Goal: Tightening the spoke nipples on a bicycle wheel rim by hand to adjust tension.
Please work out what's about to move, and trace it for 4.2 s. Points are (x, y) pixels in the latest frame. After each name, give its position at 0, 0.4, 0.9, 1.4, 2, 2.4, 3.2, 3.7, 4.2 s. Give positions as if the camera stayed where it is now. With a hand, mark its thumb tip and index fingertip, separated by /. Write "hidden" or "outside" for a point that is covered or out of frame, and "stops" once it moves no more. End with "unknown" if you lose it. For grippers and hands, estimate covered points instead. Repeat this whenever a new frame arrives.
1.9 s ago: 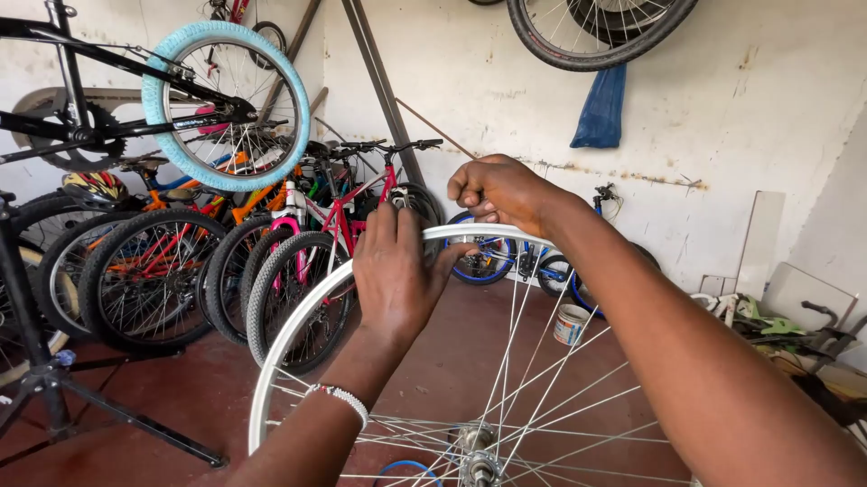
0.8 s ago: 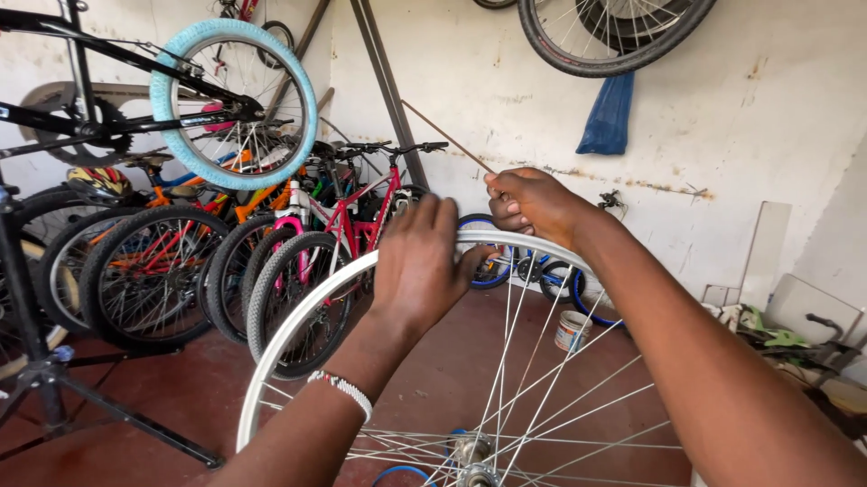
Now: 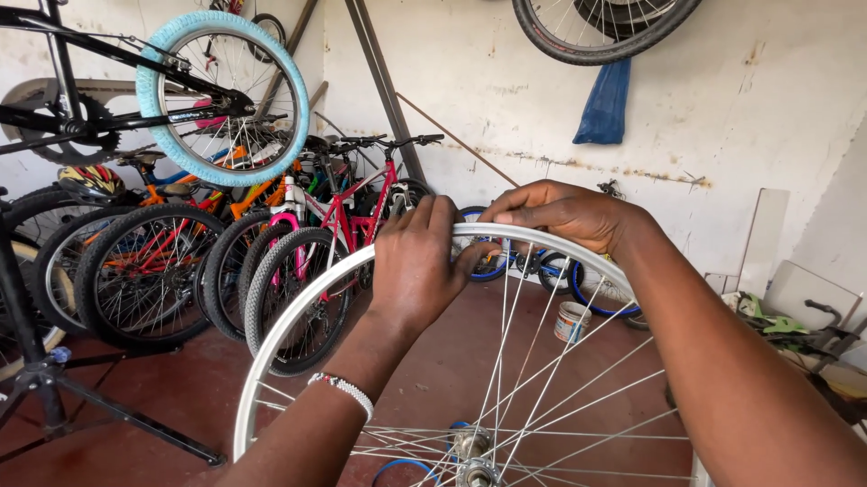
silver spoked bicycle wheel without tire: (471, 441) (472, 441) (463, 440) (456, 438) stops
left hand: (490, 251)/(450, 227) (490, 243)/(449, 225) (417, 248)/(390, 242) (434, 249)/(444, 256) (455, 238)/(445, 239) (442, 238)/(449, 235) (383, 297)/(388, 286) (441, 238)/(461, 239) (446, 235)/(459, 239)
right hand: (502, 220)/(482, 222) (501, 218)/(491, 222) (530, 194)/(533, 216) (503, 210)/(506, 230) stops

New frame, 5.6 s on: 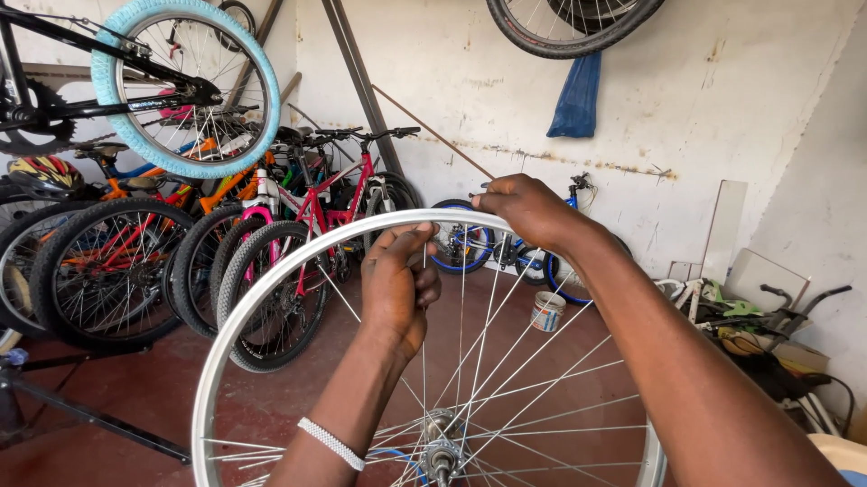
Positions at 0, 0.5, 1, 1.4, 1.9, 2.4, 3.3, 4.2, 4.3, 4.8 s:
left hand: (424, 225)/(428, 230) (419, 227)/(436, 226) (342, 302)/(282, 250) (458, 240)/(462, 247) (472, 235)/(471, 232) (457, 229)/(477, 234) (458, 233)/(463, 233) (466, 233)/(461, 230) (468, 231)/(461, 230) (461, 233)/(475, 230)

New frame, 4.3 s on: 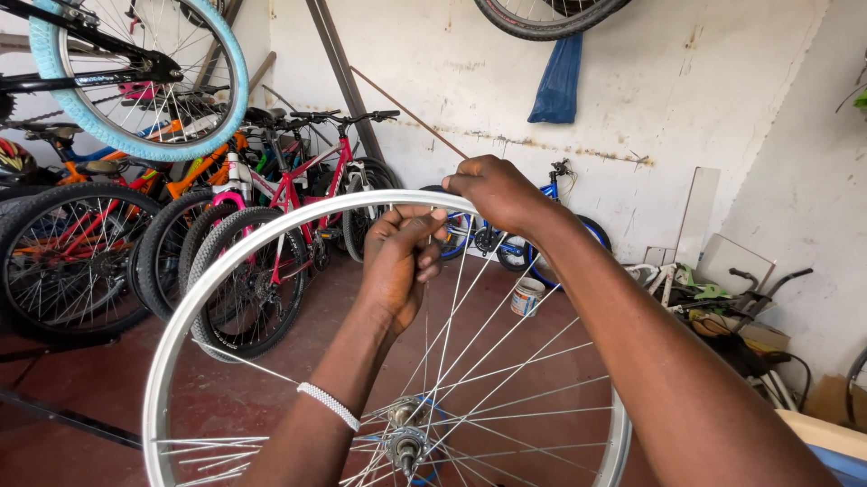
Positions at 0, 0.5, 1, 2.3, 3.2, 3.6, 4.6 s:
left hand: (439, 213)/(432, 213) (431, 215)/(446, 213) (434, 214)/(435, 213) (437, 215)/(433, 217) (432, 218)/(436, 218) (428, 216)/(431, 216) (471, 220)/(489, 227)

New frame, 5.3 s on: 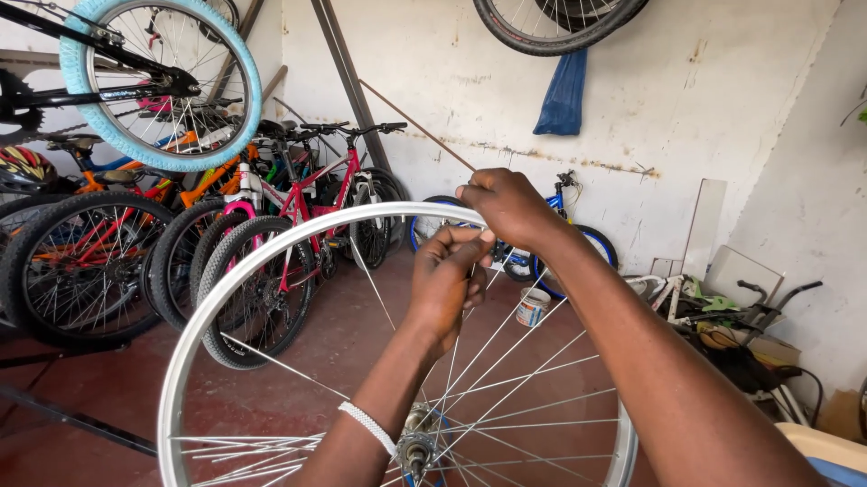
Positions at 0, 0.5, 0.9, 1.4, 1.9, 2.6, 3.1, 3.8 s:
silver spoked bicycle wheel without tire: (416, 421) (434, 412) (418, 418) (409, 422) (421, 410) stops
left hand: (488, 238)/(487, 242) (420, 230)/(440, 227) (369, 239)/(389, 231) (403, 230)/(418, 230) (419, 223)/(439, 225) (429, 222)/(442, 230) (430, 226)/(432, 226) (428, 228)/(441, 234)
right hand: (465, 190)/(471, 216) (460, 176)/(468, 196) (402, 190)/(417, 215) (438, 198)/(449, 220) (461, 195)/(468, 214) stops

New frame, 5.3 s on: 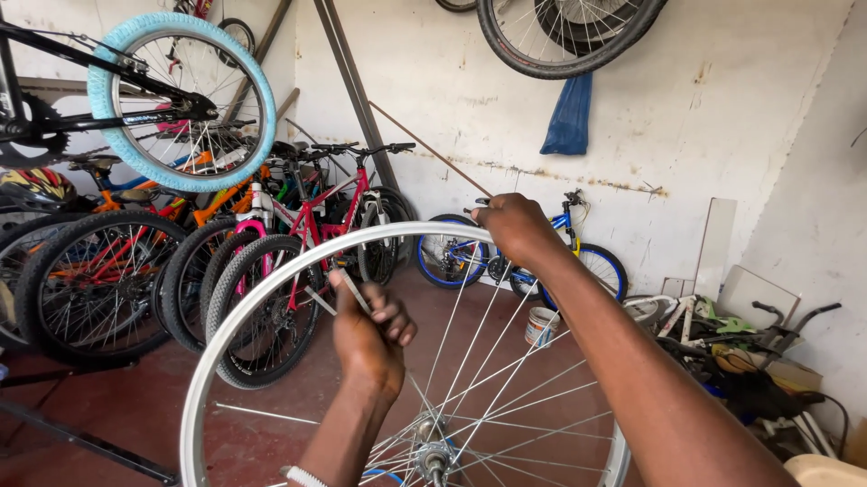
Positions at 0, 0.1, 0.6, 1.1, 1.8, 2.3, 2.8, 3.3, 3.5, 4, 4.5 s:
left hand: (326, 274)/(377, 305) (297, 295)/(356, 326) (420, 285)/(406, 292) (479, 256)/(489, 260) (481, 249)/(483, 250) (475, 245)/(488, 249) (477, 253)/(483, 253) (491, 252)/(475, 250) (481, 253)/(484, 253) (498, 261)/(491, 271) (404, 252)/(370, 208)

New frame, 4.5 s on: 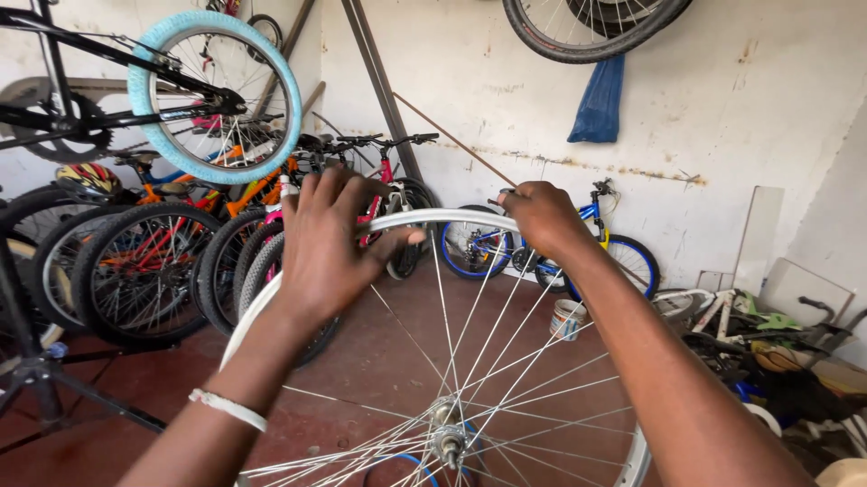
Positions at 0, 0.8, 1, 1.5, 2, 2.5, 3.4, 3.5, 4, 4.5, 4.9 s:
left hand: (415, 238)/(382, 195) (427, 248)/(393, 217) (414, 244)/(384, 222) (430, 255)/(385, 225) (451, 250)/(418, 219) (440, 246)/(415, 225) (471, 262)/(435, 219) (470, 258)/(441, 215) (472, 240)/(437, 217) (470, 235)/(432, 220) (494, 266)/(457, 211)
right hand: (504, 201)/(507, 215) (428, 224)/(409, 214) (422, 226)/(401, 220) (432, 164)/(430, 183) (473, 174)/(462, 178) (449, 212)/(429, 203) (462, 177)/(461, 188) (464, 188)/(459, 192) (479, 206)/(462, 204) (479, 217)/(467, 218) (496, 181)/(491, 190)

